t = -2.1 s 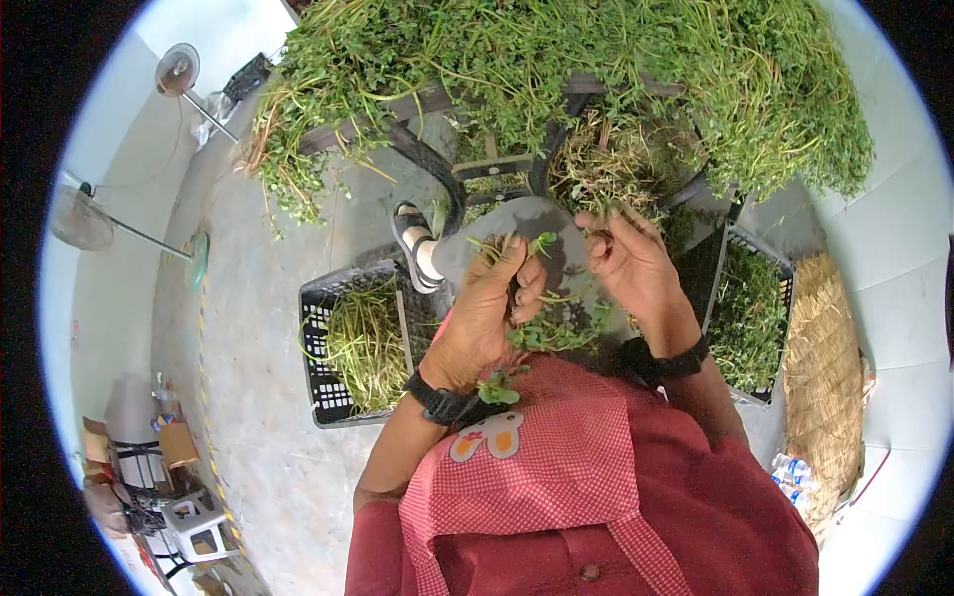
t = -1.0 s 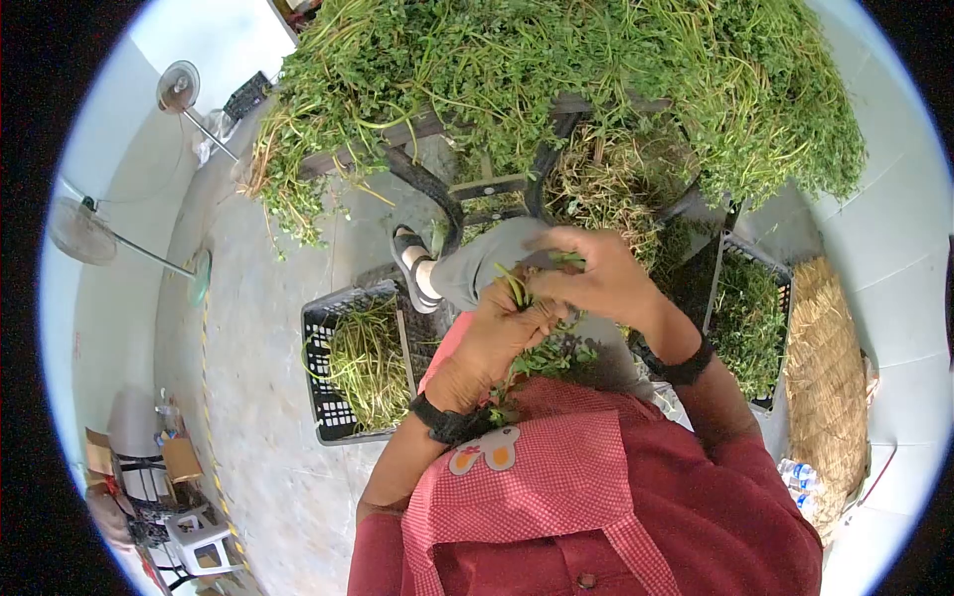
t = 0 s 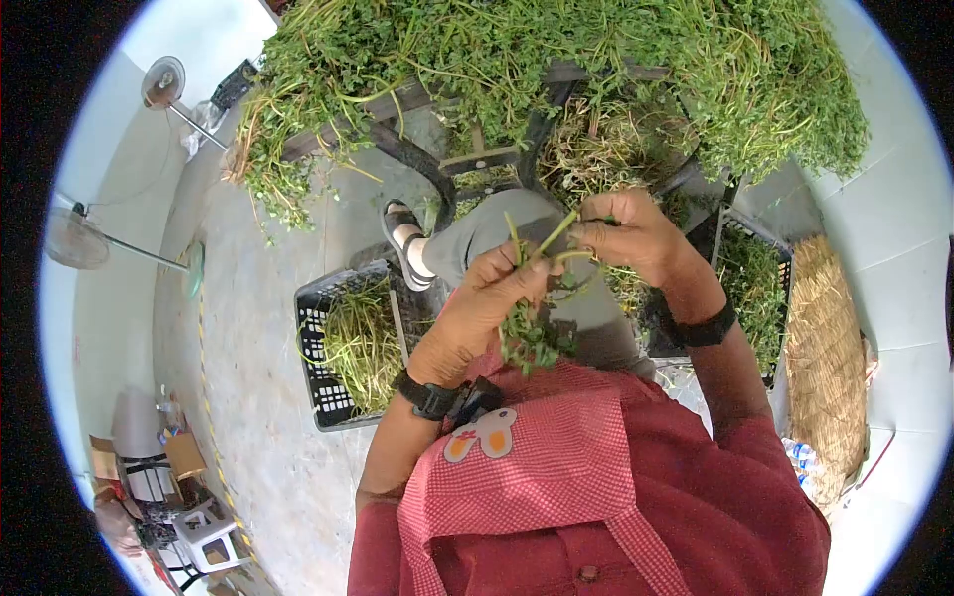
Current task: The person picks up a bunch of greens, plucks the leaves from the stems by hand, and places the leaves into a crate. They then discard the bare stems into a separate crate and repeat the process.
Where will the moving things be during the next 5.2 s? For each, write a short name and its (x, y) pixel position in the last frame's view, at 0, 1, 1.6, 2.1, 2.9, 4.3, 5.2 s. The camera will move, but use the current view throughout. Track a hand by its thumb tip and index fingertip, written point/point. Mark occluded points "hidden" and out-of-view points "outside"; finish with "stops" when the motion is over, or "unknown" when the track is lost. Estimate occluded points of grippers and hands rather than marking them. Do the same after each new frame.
small bunch of green stems: (531, 283) (489, 275) (499, 272) (508, 302) (512, 292) (516, 260) (501, 273)
left hand: (544, 264)/(559, 267) (478, 233)/(502, 229) (486, 227)/(516, 233) (483, 231)/(498, 257) (476, 218)/(493, 253) (496, 230)/(512, 242) (486, 244)/(505, 260)
right hand: (569, 238)/(569, 243) (732, 174)/(726, 193) (527, 299)/(525, 264) (551, 328)/(556, 307) (559, 286)/(569, 275) (532, 286)/(531, 246) (521, 297)/(519, 270)

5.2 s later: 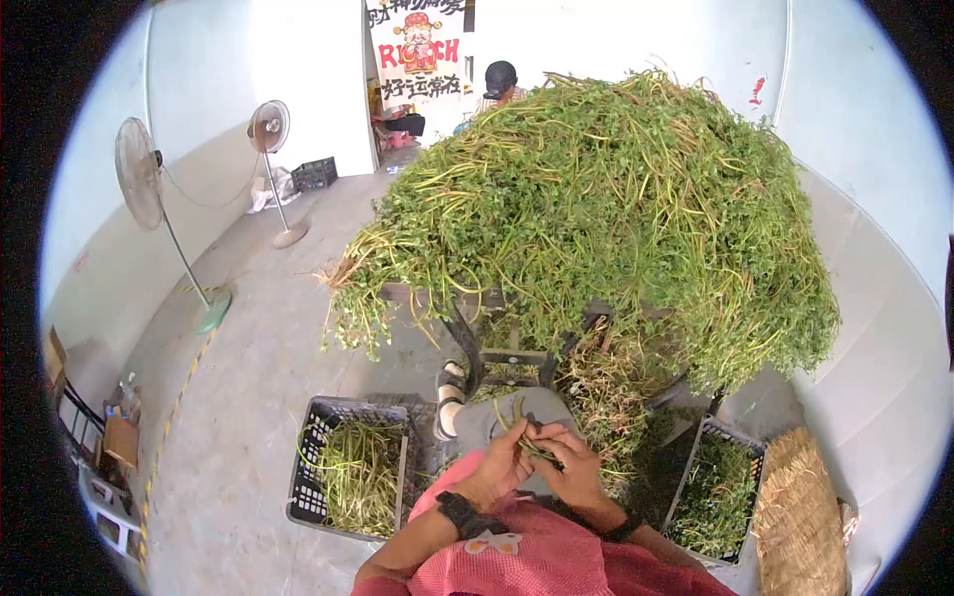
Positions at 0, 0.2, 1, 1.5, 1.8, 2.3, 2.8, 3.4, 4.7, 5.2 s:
small bunch of green stems: (529, 440) (530, 441) (543, 437) (540, 443) (549, 448) (547, 444) (541, 441) (550, 441) (555, 442) (566, 455)
left hand: (524, 418)/(535, 431) (524, 421)/(536, 432) (530, 421)/(549, 433) (532, 421)/(549, 432) (539, 429)/(552, 438) (529, 424)/(548, 430) (536, 423)/(546, 432) (535, 422)/(552, 434) (552, 427)/(565, 438) (573, 444)/(577, 462)
right hand: (539, 459)/(542, 441) (540, 461)/(543, 443) (552, 456)/(556, 441) (556, 464)/(559, 447) (577, 461)/(579, 450) (581, 451)/(580, 443) (563, 466)/(564, 456) (595, 431)/(581, 435) (597, 426)/(593, 436) (568, 428)/(559, 430)

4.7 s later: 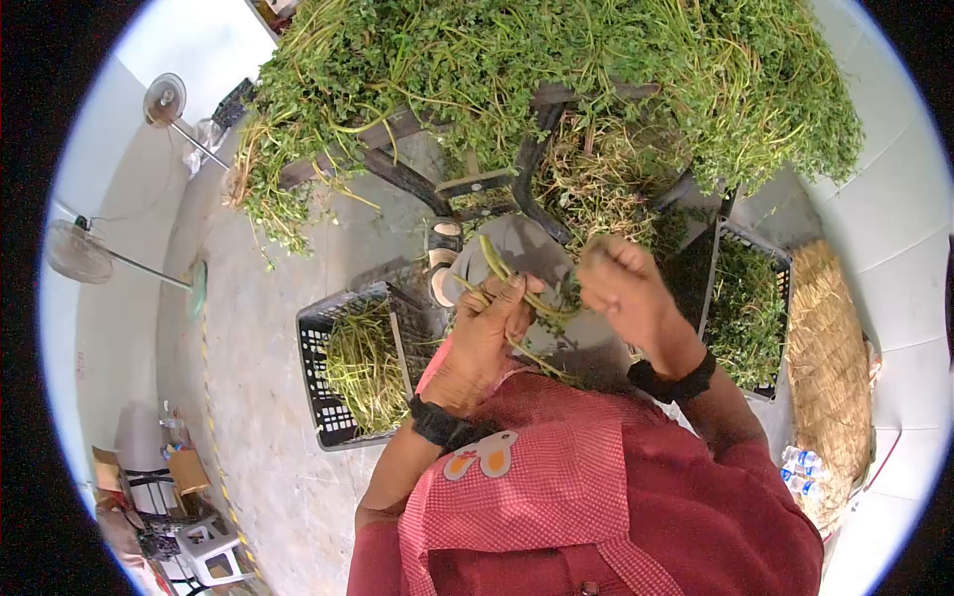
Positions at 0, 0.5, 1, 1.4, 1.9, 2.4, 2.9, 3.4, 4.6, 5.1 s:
small bunch of green stems: (526, 298) (544, 317) (536, 318) (542, 314) (538, 326) (525, 295) (515, 283) (517, 295) (512, 284) (524, 291)
left hand: (517, 278)/(540, 289) (548, 302)/(562, 324) (507, 274)/(530, 297) (515, 265)/(528, 298) (494, 267)/(507, 313) (482, 259)/(518, 277) (469, 256)/(500, 267) (472, 261)/(507, 280) (463, 259)/(494, 273) (490, 257)/(513, 281)
right hand: (583, 264)/(579, 278) (538, 276)/(527, 280) (626, 218)/(624, 215) (571, 320)/(561, 314) (598, 266)/(588, 276) (625, 214)/(617, 215) (567, 315)/(566, 317) (543, 309)/(545, 321) (576, 336)/(567, 318) (570, 304)/(582, 304)

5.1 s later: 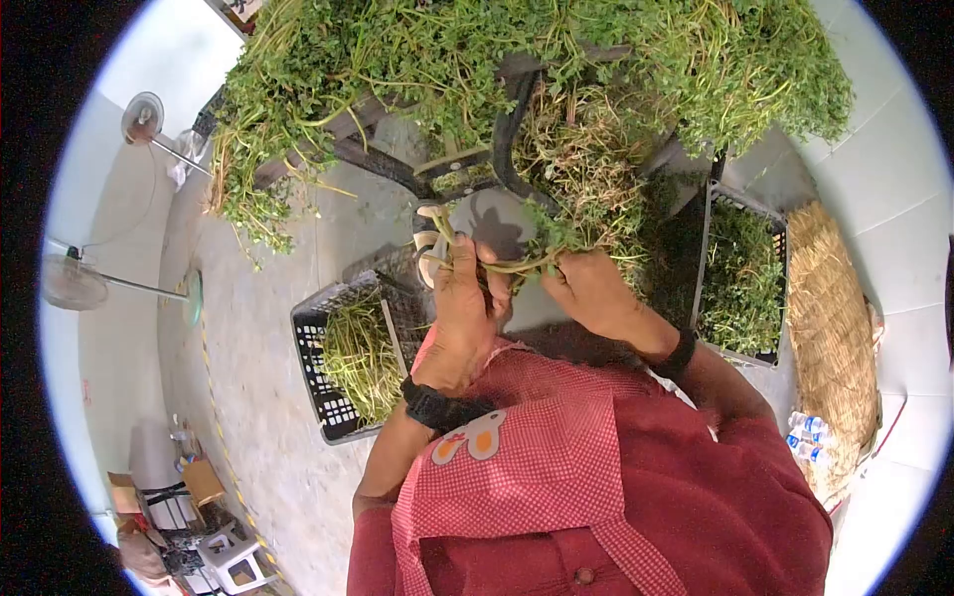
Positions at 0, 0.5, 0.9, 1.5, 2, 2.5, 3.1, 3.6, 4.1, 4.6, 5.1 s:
small bunch of green stems: (499, 267) (504, 273) (503, 267) (501, 272) (515, 286) (532, 288) (516, 283) (524, 283) (515, 281) (509, 271) (512, 282)
left hand: (459, 235)/(487, 258) (456, 230)/(487, 256) (467, 231)/(498, 254) (483, 246)/(506, 265) (475, 246)/(509, 264) (500, 252)/(527, 272) (490, 250)/(516, 273) (502, 254)/(525, 274) (490, 251)/(514, 272) (477, 245)/(501, 263) (481, 245)/(501, 272)
right hand: (550, 277)/(564, 276) (729, 213)/(742, 193) (538, 292)/(535, 263) (599, 215)/(585, 213) (578, 276)/(562, 248) (590, 317)/(560, 290) (615, 233)/(611, 240) (598, 258)/(596, 267) (603, 234)/(598, 239) (567, 270)/(559, 266) (612, 242)/(595, 243)

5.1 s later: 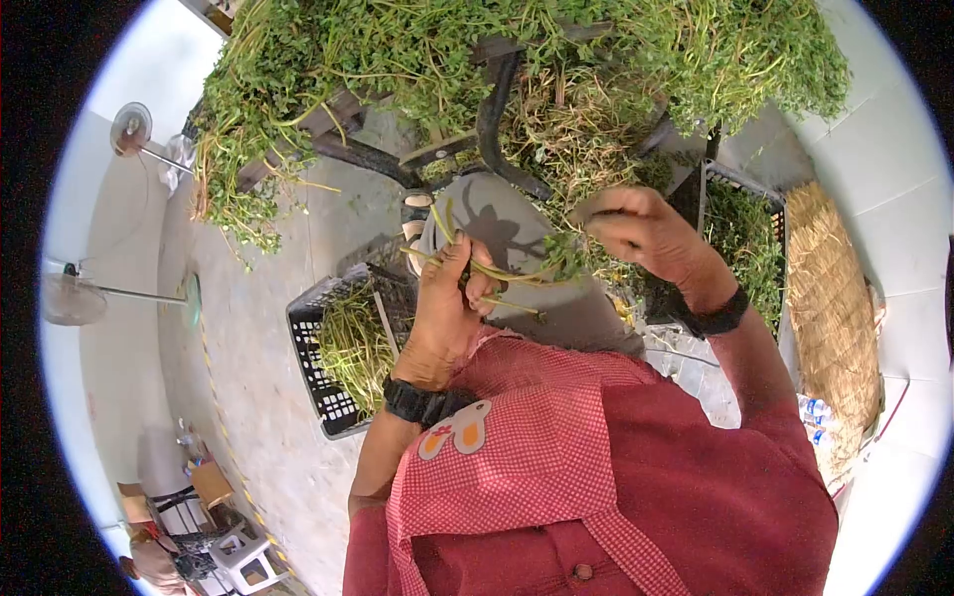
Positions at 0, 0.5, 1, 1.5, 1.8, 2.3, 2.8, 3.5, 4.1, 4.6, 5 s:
small bunch of green stems: (492, 273) (495, 266) (486, 279) (481, 287) (486, 287) (467, 280) (466, 259) (459, 272) (454, 270) (431, 288) (434, 281)
left hand: (458, 235)/(480, 262) (480, 237)/(497, 265) (446, 234)/(466, 266) (446, 241)/(462, 279) (446, 237)/(463, 272) (439, 241)/(468, 279) (438, 239)/(481, 241) (426, 241)/(484, 232) (414, 234)/(475, 219) (399, 250)/(452, 255) (403, 263)/(458, 251)
right hand: (594, 226)/(578, 229) (551, 247)/(554, 237) (569, 259)/(555, 250) (594, 199)/(593, 217) (563, 279)/(545, 259) (635, 193)/(637, 189) (649, 198)/(643, 194) (511, 298)/(496, 292) (494, 296)/(475, 284) (507, 371)/(504, 373) (453, 314)/(445, 300)

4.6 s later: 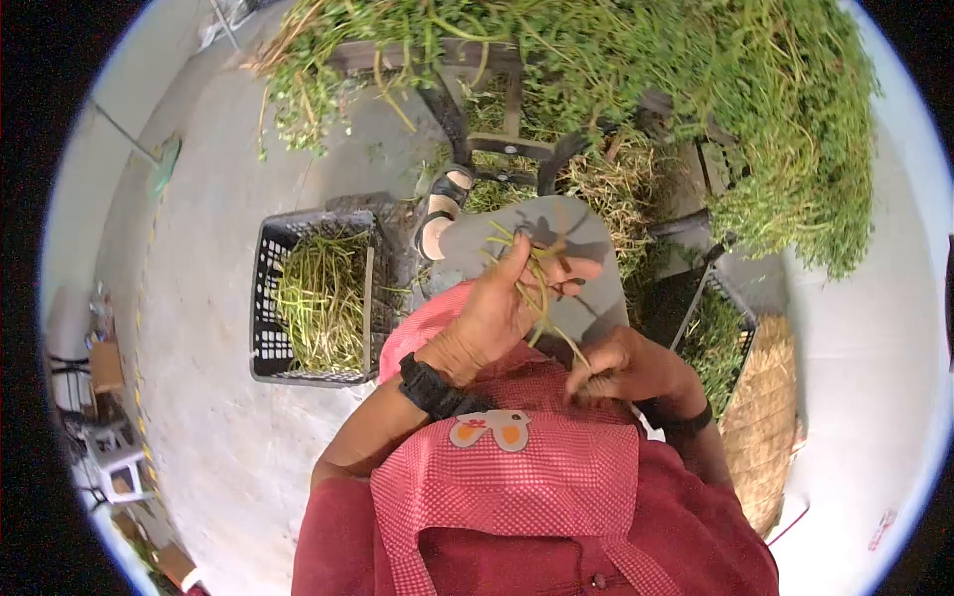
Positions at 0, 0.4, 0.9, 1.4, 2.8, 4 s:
small bunch of green stems: (537, 286) (541, 280) (456, 258) hidden hidden hidden
large bunch of leafy greens: (320, 52) (320, 52) (320, 52) (320, 52) (352, 30) (505, 42)
left hand: (520, 233)/(574, 265) (524, 248)/(574, 263) (450, 228)/(488, 257) (291, 292)/(280, 293) (294, 49)/(282, 30) (584, 140)/(545, 73)
right hand: (579, 392)/(572, 393) (534, 319)/(524, 301) (556, 318)/(560, 310) (611, 307)/(627, 257) (580, 319)/(623, 257) (557, 139)/(559, 71)

